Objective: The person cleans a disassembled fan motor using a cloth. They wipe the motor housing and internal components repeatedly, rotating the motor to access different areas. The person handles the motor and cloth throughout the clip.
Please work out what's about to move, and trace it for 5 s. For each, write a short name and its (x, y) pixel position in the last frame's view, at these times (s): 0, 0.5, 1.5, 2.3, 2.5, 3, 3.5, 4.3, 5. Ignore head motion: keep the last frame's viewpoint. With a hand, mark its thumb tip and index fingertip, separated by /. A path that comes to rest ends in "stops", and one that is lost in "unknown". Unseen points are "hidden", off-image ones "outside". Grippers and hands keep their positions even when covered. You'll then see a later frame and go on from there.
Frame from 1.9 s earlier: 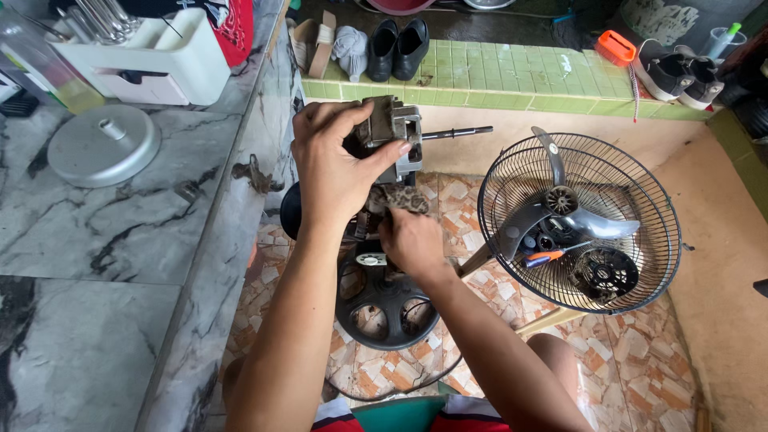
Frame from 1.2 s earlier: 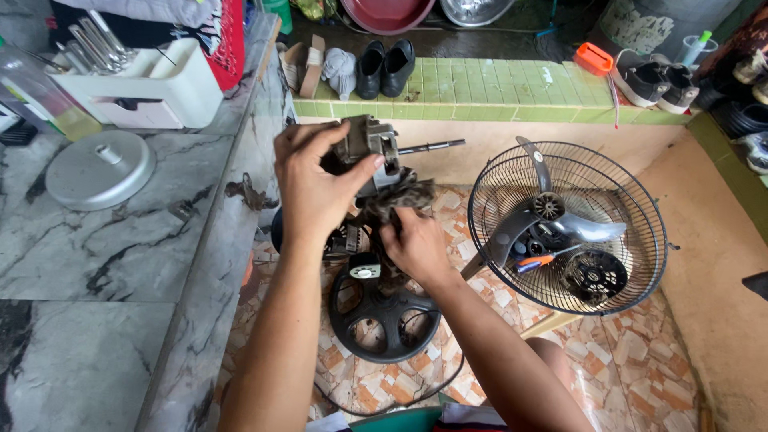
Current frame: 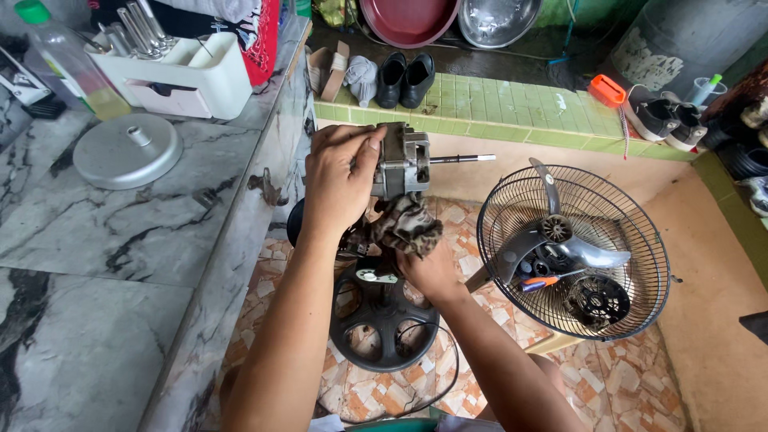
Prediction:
metal fan motor: (396, 161) (398, 160) (404, 159) (398, 148) (399, 158) (397, 143) (395, 142) (397, 153) (396, 152)
leopard-print cloth: (404, 226) (394, 234) (421, 232) (423, 200) (446, 217) (434, 189) (446, 175) (445, 205) (444, 212)
left hand: (377, 140)/(383, 130) (376, 140)/(382, 131) (401, 151)/(383, 130) (401, 153)/(384, 129) (400, 151)/(379, 128) (400, 152)/(381, 129) (401, 158)/(379, 127) (407, 166)/(380, 129) (409, 166)/(380, 125)
right hand: (396, 240)/(395, 229) (379, 242)/(377, 235) (409, 239)/(405, 229) (430, 199)/(435, 202) (468, 206)/(469, 208) (412, 199)/(420, 198) (410, 196)/(428, 193) (437, 209)/(438, 210) (451, 197)/(461, 190)

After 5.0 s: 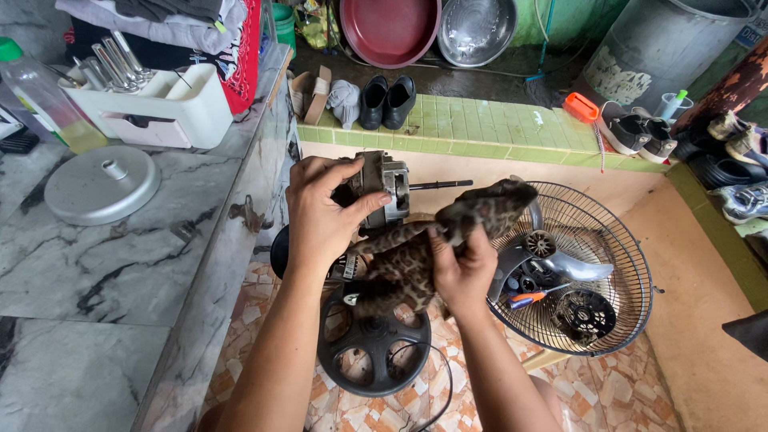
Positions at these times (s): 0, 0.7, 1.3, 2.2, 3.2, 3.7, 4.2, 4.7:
leopard-print cloth: (426, 244) (422, 249) (429, 245) (416, 255) (388, 300) (408, 277) (381, 291) (393, 256)
left hand: (390, 200)/(360, 162) (387, 202)/(357, 163) (388, 204)/(358, 167) (392, 201)/(365, 162) (400, 261)/(400, 256) (362, 182)/(355, 173) (398, 190)/(376, 166) (399, 190)/(377, 164)
right hand: (432, 228)/(442, 221) (435, 221)/(437, 222) (435, 228)/(439, 236) (421, 259)/(417, 245) (406, 295)/(409, 273) (418, 249)/(417, 230) (387, 237)/(386, 227) (397, 246)/(398, 240)

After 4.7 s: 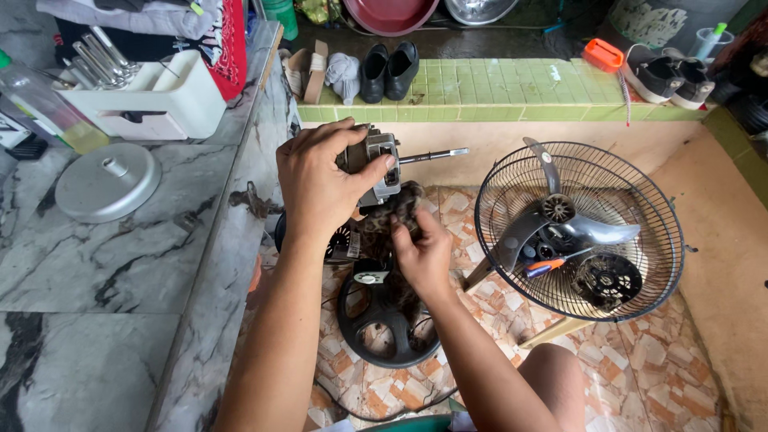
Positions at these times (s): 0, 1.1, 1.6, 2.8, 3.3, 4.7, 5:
metal fan motor: (372, 164) (374, 160) (373, 164) (348, 169) (348, 169) (355, 164) (353, 163)
leopard-print cloth: (391, 230) (377, 228) (370, 229) (344, 283) (365, 282) (371, 247) (382, 230)
left hand: (387, 161)/(362, 135) (397, 167)/(365, 138) (403, 167)/(368, 133) (288, 170)/(281, 163) (337, 227)/(338, 220) (316, 158)/(310, 151) (313, 157)/(308, 152)
right hand: (395, 220)/(395, 213) (376, 241)/(376, 221) (372, 244)/(371, 221) (353, 256)/(346, 231) (369, 268)/(363, 252) (366, 246)/(366, 229) (384, 219)/(401, 189)

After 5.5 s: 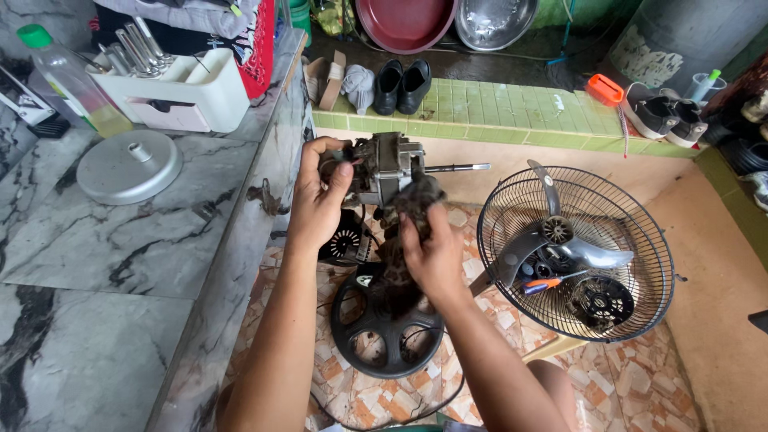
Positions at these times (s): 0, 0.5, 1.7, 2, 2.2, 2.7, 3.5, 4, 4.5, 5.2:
metal fan motor: (384, 168) (378, 165) (419, 162) (419, 162) (419, 161) (419, 169) stops
leopard-print cloth: (403, 234) (391, 244) (446, 230) (418, 242) (424, 244) (439, 254) (430, 260) (433, 262) (442, 263) (443, 262)
left hand: (350, 163)/(339, 145) (360, 189)/(333, 140) (407, 201)/(392, 174) (400, 191)/(397, 170) (407, 191)/(401, 177) (421, 226)/(407, 216) (416, 220)/(412, 223) (368, 206)/(364, 206) (419, 218)/(413, 209) (369, 193)/(368, 196)
right hand: (404, 216)/(415, 212) (388, 219)/(411, 208) (438, 238)/(451, 210) (402, 252)/(408, 243) (414, 253)/(418, 234) (441, 246)/(443, 235) (429, 251)/(429, 238) (437, 251)/(438, 239) (449, 250)/(450, 236) (450, 252)/(450, 236)

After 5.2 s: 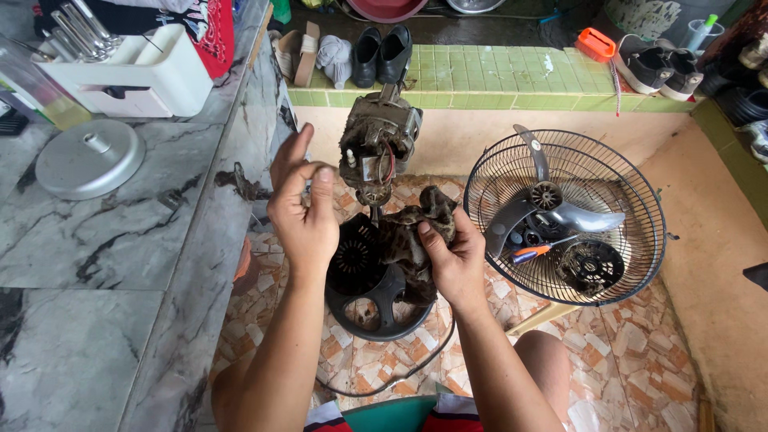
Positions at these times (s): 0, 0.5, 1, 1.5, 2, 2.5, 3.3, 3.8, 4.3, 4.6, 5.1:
leopard-print cloth: (415, 238) (414, 239) (425, 244) (423, 243) (430, 249) (417, 247) (428, 277) (438, 281) (426, 284) stops
black plastic motor cover: (355, 256) (355, 256) (355, 256) (355, 256) (355, 256) (357, 266) (312, 171) (338, 137) (418, 162) stops
left hand: (331, 170)/(330, 173) (387, 188)/(381, 179) (371, 180)/(366, 183) (364, 205)/(351, 173) (338, 262)/(311, 226) (342, 280)/(324, 227) (345, 209)/(281, 151) (364, 204)/(324, 150) (385, 215)/(365, 206) (386, 213)/(374, 200) (398, 200)/(388, 182)
right hand: (421, 226)/(422, 211) (422, 227)/(424, 209) (439, 226)/(440, 210) (435, 226)/(436, 214) (455, 228)/(455, 225) (431, 234)/(429, 224) (432, 250)/(432, 237) (435, 254)/(435, 246) (422, 257)/(421, 247) (414, 258)/(413, 248) (415, 256)/(413, 248)

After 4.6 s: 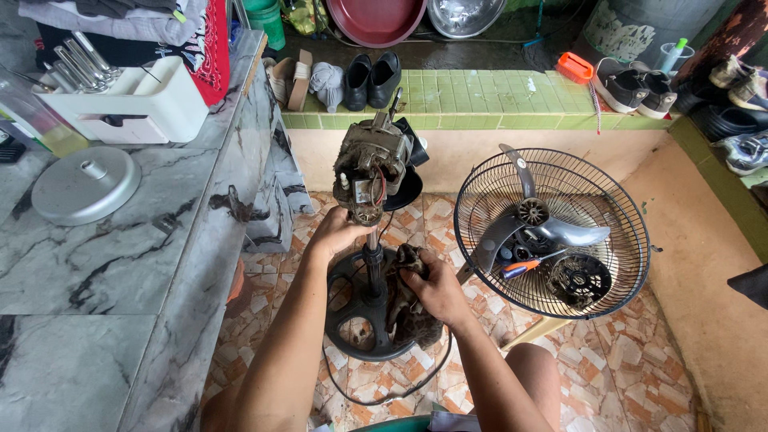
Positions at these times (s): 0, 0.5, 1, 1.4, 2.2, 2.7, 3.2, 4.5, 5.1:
leopard-print cloth: (409, 300) (410, 298) (412, 300) (399, 302) (385, 251) (379, 282) (370, 277) (389, 260) (389, 260)
black plastic motor cover: (404, 184) (404, 184) (323, 171) (304, 183) stops
left hand: (375, 230)/(364, 217) (386, 217)/(377, 200) (332, 198)/(323, 179) (328, 216)/(324, 209) (346, 212)/(325, 160) (345, 215)/(321, 193) (358, 219)/(346, 210) (343, 216)/(327, 197) (343, 214)/(332, 195)
right hand: (402, 274)/(402, 264) (403, 272)/(402, 264) (401, 271)/(401, 263) (387, 274)/(387, 266) (383, 258)/(387, 241) (378, 269)/(381, 253) (373, 252)/(370, 245) (386, 239)/(387, 219) (386, 242)/(386, 231)

